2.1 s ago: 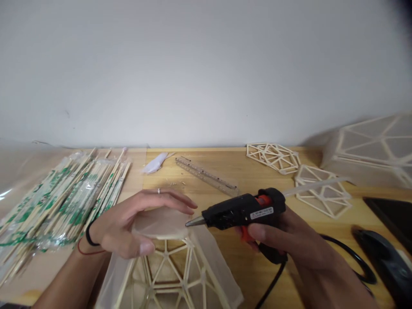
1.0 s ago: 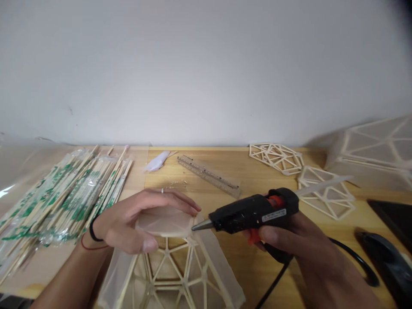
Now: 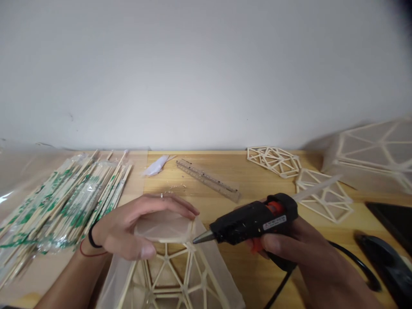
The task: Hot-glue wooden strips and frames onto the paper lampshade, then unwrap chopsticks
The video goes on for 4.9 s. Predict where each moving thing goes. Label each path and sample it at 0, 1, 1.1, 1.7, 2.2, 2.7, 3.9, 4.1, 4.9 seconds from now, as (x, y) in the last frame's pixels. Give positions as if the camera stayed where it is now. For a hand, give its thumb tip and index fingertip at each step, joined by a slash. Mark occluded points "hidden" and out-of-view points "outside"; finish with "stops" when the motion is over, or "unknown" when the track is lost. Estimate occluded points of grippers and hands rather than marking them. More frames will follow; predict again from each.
black hot glue gun: (261, 220) (222, 188) (220, 188) (217, 188) stops
open paper and stick lampshade: (172, 273) (173, 265) (176, 261) (181, 246) (186, 259) stops
left hand: (148, 282)/(199, 219) (156, 232)/(186, 193) (157, 217)/(183, 184) (153, 184)/(176, 172) (161, 233)/(189, 187) (164, 235)/(192, 190) (168, 231)/(196, 192) (165, 234)/(196, 193) (163, 236)/(192, 190)
right hand: (257, 239)/(247, 239) (218, 184)/(225, 211) (217, 185)/(229, 214) (231, 196)/(203, 188) (207, 214)/(198, 197) (212, 216)/(200, 201) (214, 216)/(202, 203) (213, 216)/(201, 203) (210, 216)/(200, 200)

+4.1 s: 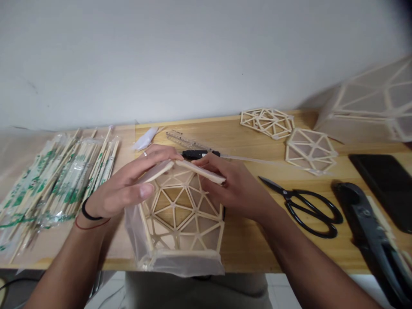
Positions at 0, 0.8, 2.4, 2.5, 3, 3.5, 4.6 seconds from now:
open paper and stick lampshade: (176, 220) (175, 219) (156, 237) stops
paper-covered hexagonal stick panel: (311, 149) (311, 149) hidden (297, 143) (303, 131) (265, 208) (224, 220)
left hand: (148, 197)/(181, 158) (147, 199)/(177, 156) (129, 148)/(161, 158) (134, 145)/(149, 159) (119, 132)/(119, 161) (132, 141)/(131, 160) (143, 188)/(175, 170)

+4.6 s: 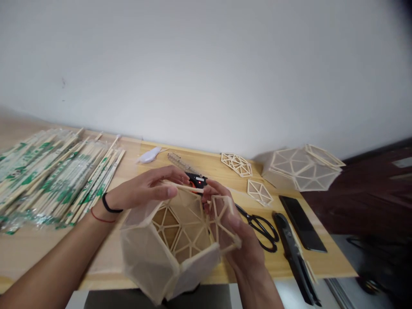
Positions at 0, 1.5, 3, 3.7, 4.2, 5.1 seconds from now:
open paper and stick lampshade: (171, 240) (158, 262) (151, 250) (171, 220) (173, 212) (175, 214)
paper-covered hexagonal stick panel: (225, 223) (200, 228) (195, 220) (202, 177) (196, 167) (202, 166)
left hand: (181, 190)/(192, 183) (163, 159)/(186, 187) (167, 196)/(186, 196) (166, 162)/(182, 169) (146, 142)/(170, 159) (147, 160)/(123, 172)
right hand: (227, 211)/(208, 182) (214, 257)/(188, 202) (195, 245)/(188, 213) (212, 187)/(197, 181) (207, 173)/(191, 170) (212, 172)/(198, 171)

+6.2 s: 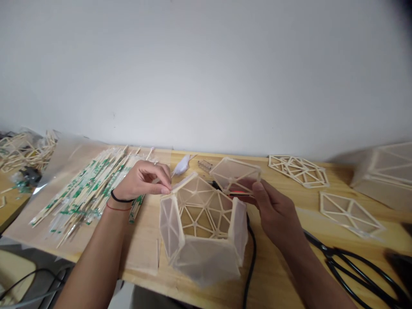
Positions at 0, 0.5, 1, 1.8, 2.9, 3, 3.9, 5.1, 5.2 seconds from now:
left hand: (172, 193)/(171, 191) (153, 158)/(151, 166) (164, 172)/(163, 170) (158, 155)/(154, 168) (173, 195)/(172, 187) (173, 194)/(173, 188) (149, 152)/(141, 153) (161, 164)/(165, 161) (169, 164)/(172, 159)
right hand: (253, 181)/(235, 181) (252, 181)/(234, 180) (253, 180)/(234, 181) (253, 180)/(235, 181) (255, 180)/(237, 180) (256, 180)/(237, 180) (254, 180)/(236, 180) (246, 185)/(230, 185) (242, 187)/(227, 186)

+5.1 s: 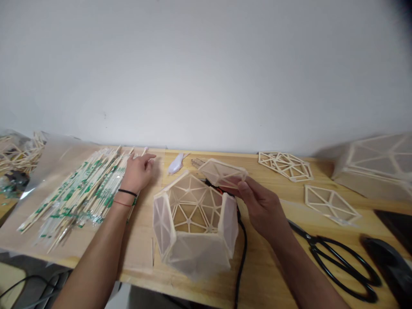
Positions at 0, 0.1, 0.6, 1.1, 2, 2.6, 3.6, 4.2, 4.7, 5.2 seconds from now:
open paper and stick lampshade: (195, 225) (195, 225) (195, 225) (195, 227) (198, 256) (200, 258) (187, 249) stops
paper-covered hexagonal stick panel: (223, 174) (219, 176) (214, 181) (213, 184) (214, 200) (215, 204) (199, 201) (197, 196) (196, 196) (191, 194)
left hand: (154, 163)/(159, 160) (162, 163)/(165, 158) (165, 158)/(198, 168) (172, 167)/(201, 173) (190, 185)/(207, 200) (189, 187)/(209, 205) (188, 202)/(213, 198) (185, 192)/(211, 194) (183, 193)/(206, 191) (180, 192)/(205, 194)
right hand: (236, 181)/(221, 182) (233, 183)/(219, 183) (229, 191)/(212, 180) (229, 191)/(210, 184) (223, 199)/(209, 197) (221, 199)/(209, 198) (218, 197)/(206, 199) (219, 195)/(208, 197) (218, 197)/(210, 199) (218, 199)/(208, 198)

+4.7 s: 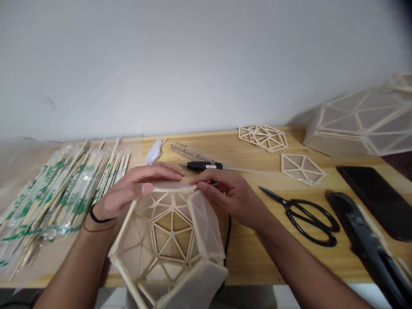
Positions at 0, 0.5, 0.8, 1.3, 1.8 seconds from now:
open paper and stick lampshade: (169, 247) (168, 246) (167, 249) (165, 256) (166, 253)
paper-covered hexagonal stick panel: (171, 187) (165, 187) (165, 195) (168, 195) (165, 200)
left hand: (151, 189)/(181, 181) (147, 189)/(180, 184) (146, 202)/(180, 191) (152, 197)/(182, 191) (155, 187)/(183, 186)
right hand: (196, 184)/(189, 187) (196, 186)/(187, 186) (196, 194)/(188, 192) (204, 191)/(188, 191) (172, 206)/(164, 201)

